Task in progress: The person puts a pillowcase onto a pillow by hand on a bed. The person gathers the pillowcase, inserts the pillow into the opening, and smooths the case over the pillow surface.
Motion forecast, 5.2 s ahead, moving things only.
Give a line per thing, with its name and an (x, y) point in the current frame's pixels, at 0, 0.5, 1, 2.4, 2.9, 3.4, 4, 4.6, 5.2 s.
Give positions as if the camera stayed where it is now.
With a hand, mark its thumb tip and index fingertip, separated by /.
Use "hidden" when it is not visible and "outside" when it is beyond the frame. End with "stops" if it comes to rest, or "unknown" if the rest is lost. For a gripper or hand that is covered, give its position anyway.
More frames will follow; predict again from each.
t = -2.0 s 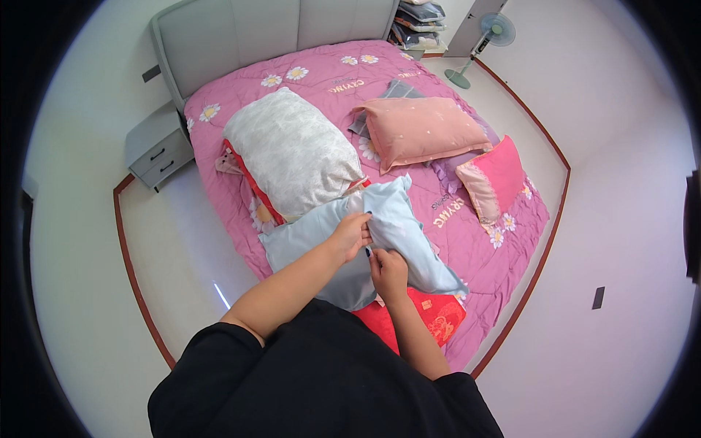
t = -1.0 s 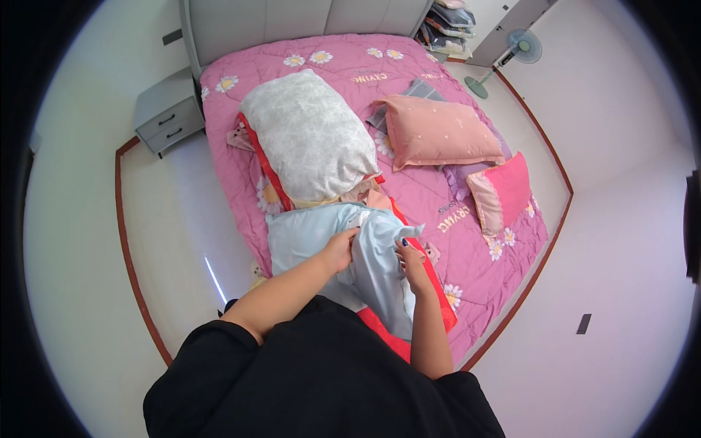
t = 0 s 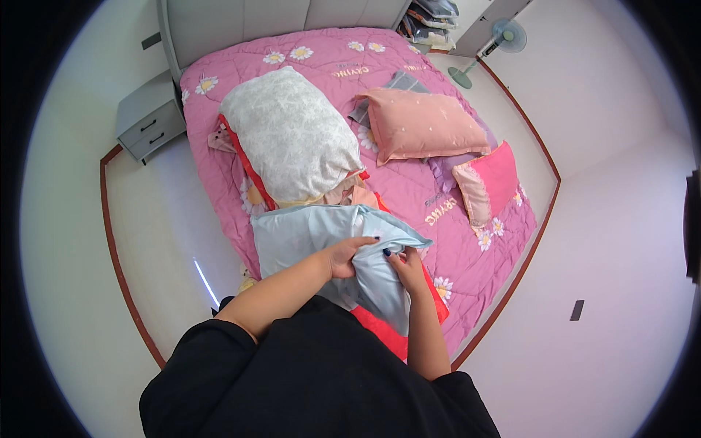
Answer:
left hand: (378, 244)/(390, 246) (375, 231)/(389, 234) (353, 231)/(359, 227) (361, 241)/(363, 235) (363, 249)/(364, 238) (374, 250)/(385, 247) (368, 252)/(374, 244) (364, 250)/(367, 244) (374, 265)/(377, 260)
right hand: (387, 256)/(397, 238) (390, 260)/(392, 247) (384, 275)/(391, 252) (402, 272)/(413, 263) (386, 269)/(396, 265) (354, 286)/(357, 285) (400, 273)/(420, 259) (404, 270)/(407, 252) (389, 270)/(399, 249)

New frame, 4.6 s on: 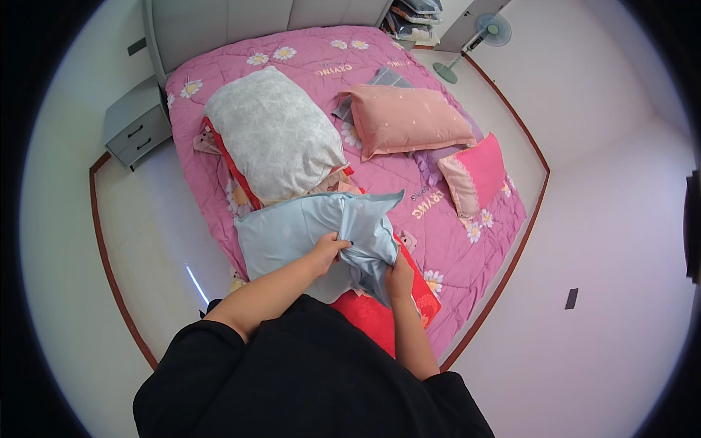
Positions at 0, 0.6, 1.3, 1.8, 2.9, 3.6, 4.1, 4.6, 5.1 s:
pillow in light blue satin pillowcase: (318, 241) (320, 240) (327, 244) (326, 248) (329, 252) (322, 245) (314, 240) (340, 255) (345, 263)
left hand: (350, 244)/(352, 238) (360, 259)/(363, 254) (333, 207)/(338, 208) (318, 217)/(318, 219) (320, 220)/(316, 215) (321, 242)/(319, 227) (343, 227)/(333, 222) (324, 208)/(315, 194) (374, 239)/(368, 233)
right hand: (391, 263)/(393, 245) (376, 264)/(385, 242) (393, 264)/(401, 246) (397, 262)/(399, 248) (399, 271)/(403, 258) (384, 254)/(393, 243) (368, 248)/(377, 235) (408, 273)/(412, 259) (422, 291)/(441, 258)

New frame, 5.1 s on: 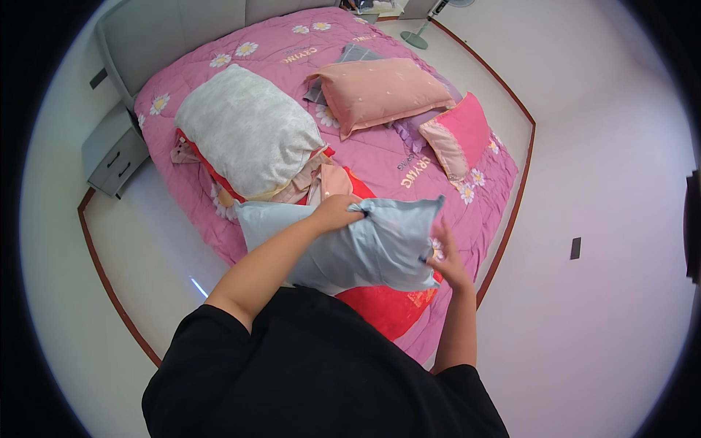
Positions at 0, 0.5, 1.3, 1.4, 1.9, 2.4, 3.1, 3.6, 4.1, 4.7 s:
pillow in light blue satin pillowcase: (337, 245) (325, 238) (324, 232) (323, 231) (309, 258) (310, 260) (322, 218) (310, 223) (322, 236) (324, 241)
left hand: (362, 216)/(356, 211) (372, 215)/(365, 203) (286, 201)/(278, 205) (287, 193)/(277, 195) (286, 281)/(277, 281) (269, 288)/(265, 279) (202, 202)/(210, 194) (212, 153)/(212, 153) (239, 229)/(227, 219) (255, 232)/(244, 221)
right hand: (420, 261)/(434, 224) (407, 205)/(408, 202) (436, 225)/(436, 221) (430, 225)/(430, 222) (382, 311)/(391, 296) (386, 304)/(384, 293) (426, 233)/(427, 228) (446, 236)/(444, 229) (401, 287)/(412, 290) (376, 312)/(383, 311)

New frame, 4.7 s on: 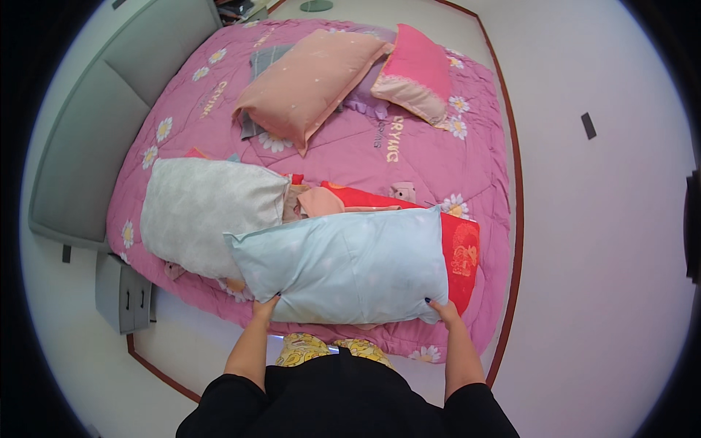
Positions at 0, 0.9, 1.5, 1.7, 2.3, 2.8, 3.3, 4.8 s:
pillow in light blue satin pillowcase: (346, 267) (340, 269) (289, 210) (296, 205) (328, 288) (310, 299) (315, 313) (336, 294)
left hand: (280, 297)/(265, 290) (324, 304)/(306, 226) (250, 249)/(235, 213) (191, 258)/(187, 203) (225, 244)/(221, 218) (151, 245)/(170, 240) (311, 323)/(322, 291) (332, 312)/(328, 294)
right hand: (431, 304)/(437, 298) (432, 191)/(445, 215) (436, 236)/(447, 224) (455, 252)/(450, 225) (446, 257)/(440, 247) (471, 253)/(457, 242) (376, 295)/(363, 273) (381, 314)/(391, 300)

